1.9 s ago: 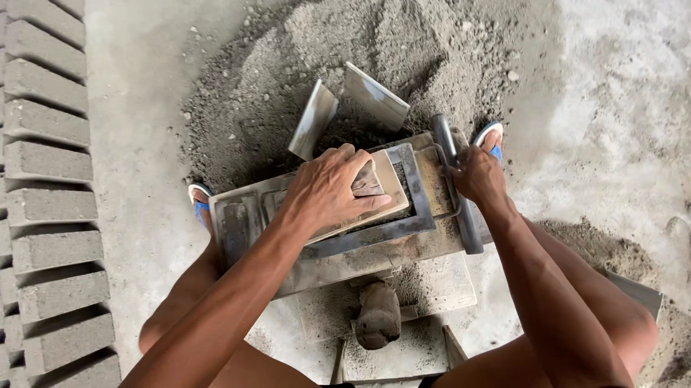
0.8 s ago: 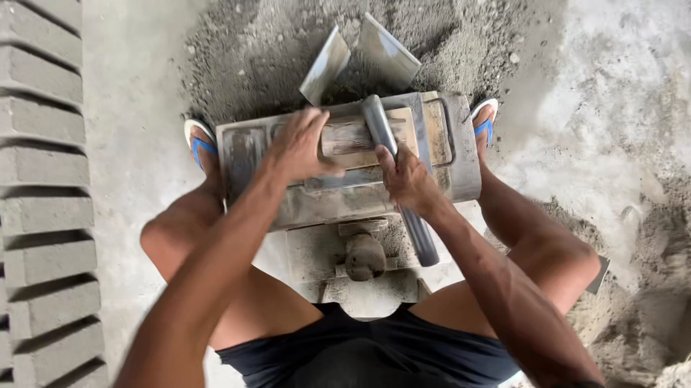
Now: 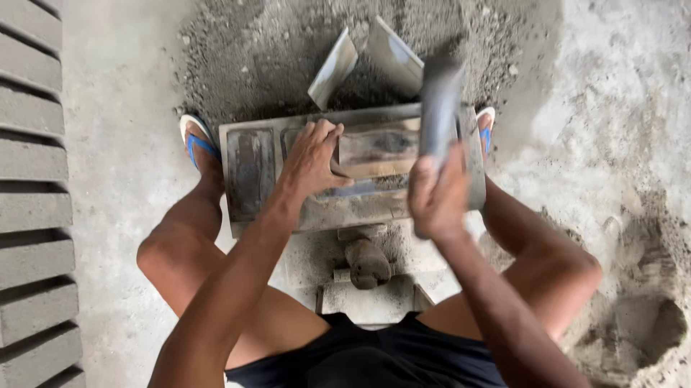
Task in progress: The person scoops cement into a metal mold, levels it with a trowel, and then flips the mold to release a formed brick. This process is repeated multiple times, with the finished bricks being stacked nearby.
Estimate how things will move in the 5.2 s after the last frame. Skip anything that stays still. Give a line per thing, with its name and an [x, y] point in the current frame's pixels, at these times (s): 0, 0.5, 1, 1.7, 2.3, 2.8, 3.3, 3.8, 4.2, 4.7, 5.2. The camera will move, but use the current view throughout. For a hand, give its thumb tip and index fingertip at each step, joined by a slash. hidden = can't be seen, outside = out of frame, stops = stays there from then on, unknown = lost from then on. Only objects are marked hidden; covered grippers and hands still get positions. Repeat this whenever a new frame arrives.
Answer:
wooden press block with handle: [373, 149] [372, 145] [381, 154] [386, 157] [388, 143] [385, 136] [65, 268] [173, 336] [229, 303] [338, 236] hidden
metal pipe: [436, 145] [400, 186] [399, 150] [386, 177] [452, 145] [445, 130] stops
flat metal scraper trowel: [579, 281] [579, 281] [579, 281] [579, 281] [579, 281] [579, 281] [579, 281] [579, 281] [579, 281] [579, 281] [575, 294]
left hand: [353, 185]/[342, 132] [350, 186]/[342, 131] [359, 182]/[346, 128] [356, 187]/[345, 132] [394, 173]/[383, 137] [391, 158]/[382, 126] [123, 262]/[77, 254] [189, 289]/[171, 281] [250, 142]/[232, 114] [468, 136]/[443, 99] [631, 244]/[604, 226]
right hand: [419, 150]/[401, 172] [400, 155]/[397, 177] [406, 149]/[407, 166] [396, 165]/[389, 184] [462, 145]/[459, 153] [432, 128]/[415, 147] [95, 242]/[96, 236] [144, 291]/[132, 269] [396, 132]/[407, 109] [541, 164]/[538, 160] [564, 268]/[571, 268]

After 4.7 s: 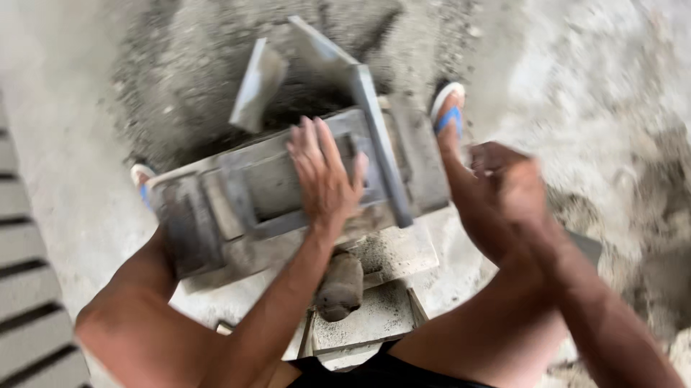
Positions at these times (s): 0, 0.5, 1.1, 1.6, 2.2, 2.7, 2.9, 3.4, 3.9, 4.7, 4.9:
flat metal scraper trowel: [583, 250] [587, 262] [510, 267] [597, 266] [480, 172] [348, 196] [337, 120] [247, 203] [306, 160] [299, 162] [251, 176]
left hand: [366, 157]/[322, 123] [609, 217]/[578, 196] [618, 237]/[585, 223] [631, 204]/[598, 188] [305, 170]/[301, 140] [232, 197]/[226, 169] [196, 200]/[194, 166] [204, 197]/[198, 165] [227, 188]/[217, 159] [197, 197]/[197, 163] [136, 233]/[140, 189]
right hand: [469, 161]/[465, 156] [557, 239]/[566, 235] [487, 271]/[488, 277] [578, 275]/[580, 287] [473, 187]/[485, 196] [353, 205]/[382, 195] [374, 144]/[386, 127] [278, 202]/[305, 151] [327, 165]/[350, 112] [316, 175]/[340, 168] [289, 179]/[309, 169]

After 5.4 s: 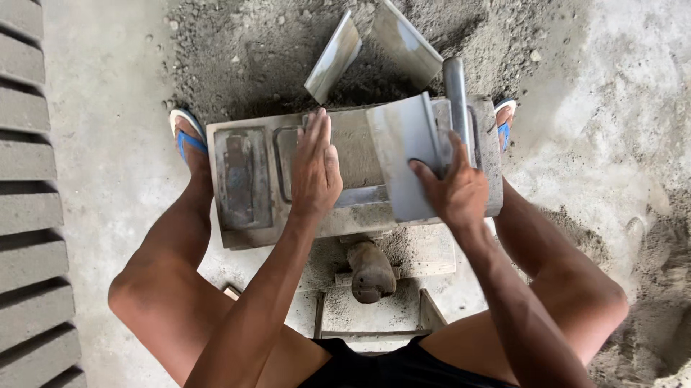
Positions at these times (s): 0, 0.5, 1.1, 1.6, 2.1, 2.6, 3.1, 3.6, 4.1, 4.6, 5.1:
flat metal scraper trowel: [408, 157] [471, 82] [463, 156] [403, 154] [478, 76] [441, 142] outside [620, 306] stops
dark metal press lid with handle: [243, 178] [243, 178] [243, 178] [243, 178] [243, 178] [243, 178] [243, 178] [243, 178] [243, 178] [249, 165] [307, 153]
left hand: [329, 151]/[328, 120] [341, 147]/[341, 115] [338, 147]/[335, 116] [336, 150]/[336, 117] [343, 146]/[343, 115] [339, 147]/[337, 116] [628, 196]/[654, 192] [644, 227]/[654, 208] [433, 157]/[425, 115] [255, 166]/[228, 179] [322, 164]/[293, 142]
right hand: [408, 170]/[446, 140] [475, 106]/[495, 93] [458, 157]/[480, 152] [406, 174]/[441, 144] [487, 105]/[513, 90] [448, 151]/[469, 139] outside [690, 267]/outside [442, 149]/[423, 105] [329, 174]/[328, 141] [491, 175]/[494, 169]

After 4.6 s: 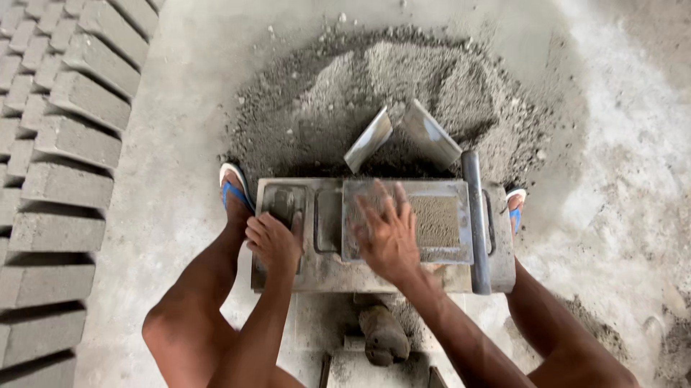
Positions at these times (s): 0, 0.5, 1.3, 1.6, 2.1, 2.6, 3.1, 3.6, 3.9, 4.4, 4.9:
metal pipe: [476, 222] [476, 222] [472, 220] [479, 258] [463, 231] [424, 254] [424, 250] [428, 266] [428, 264] [421, 264] [504, 242]
metal brick mold with handles: [407, 221] [407, 221] [407, 221] [407, 221] [407, 221] [407, 221] [407, 221] [407, 221] [407, 221] [407, 221] [391, 232]
dark metal press lid with handle: [281, 216] [335, 210] [403, 220] [398, 223] [397, 220] [398, 215] [392, 226] [395, 223] [395, 223] [398, 216] [396, 227]
left hand: [288, 217]/[264, 224] [348, 220]/[327, 200] [426, 242]/[414, 215] [437, 242]/[425, 203] [402, 257]/[388, 200] [382, 260]/[375, 206] [387, 260]/[375, 204] [390, 258]/[377, 203] [394, 261]/[378, 205] [396, 257]/[379, 201] [323, 188]/[319, 206]
right hand: [355, 227]/[358, 201] [492, 248]/[496, 244] [494, 243]/[490, 239] [499, 261]/[498, 251] [441, 229]/[447, 225] [408, 230]/[405, 258] [417, 231]/[417, 250] [413, 236]/[409, 265] [412, 237]/[408, 263] [409, 244]/[405, 264] [494, 239]/[504, 238]

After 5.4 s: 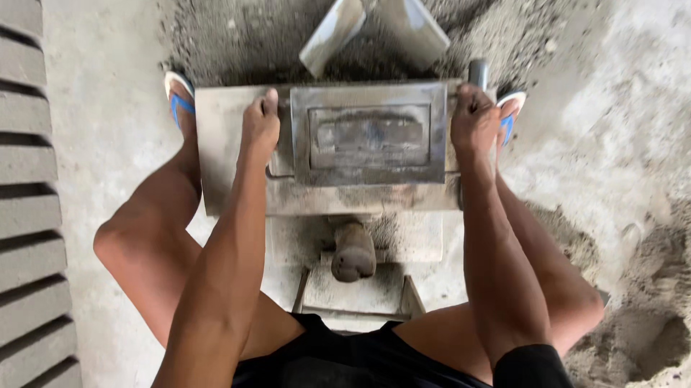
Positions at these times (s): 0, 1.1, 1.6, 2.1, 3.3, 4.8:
metal brick mold with handles: [369, 135] [372, 273] [363, 241] [353, 236] stops
dark metal press lid with handle: [369, 136] [372, 280] [370, 292] [370, 292] [240, 140] hidden
formed cement brick: hidden hidden [371, 269] [371, 269] [371, 269] [106, 57]
left hand: [271, 98]/[276, 122] [284, 224]/[287, 241] [294, 225]/[296, 238] [327, 246]/[324, 256] [254, 137]/[228, 136] outside
right hand: [467, 96]/[464, 101] [472, 239]/[460, 248] [434, 231]/[429, 238] [459, 252]/[452, 248] [239, 120]/[231, 100] outside

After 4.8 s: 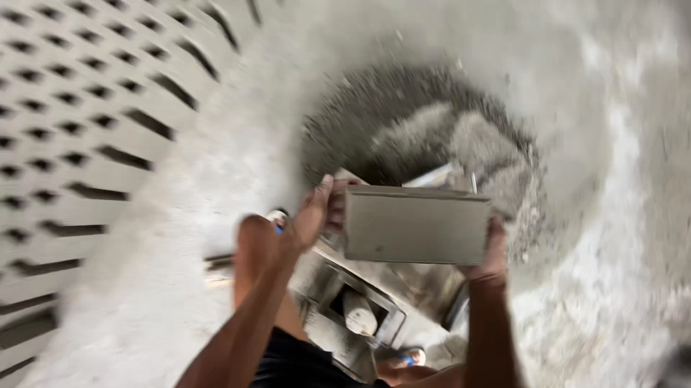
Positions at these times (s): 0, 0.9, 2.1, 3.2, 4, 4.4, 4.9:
formed cement brick: [416, 225] hidden outside outside outside hidden hidden

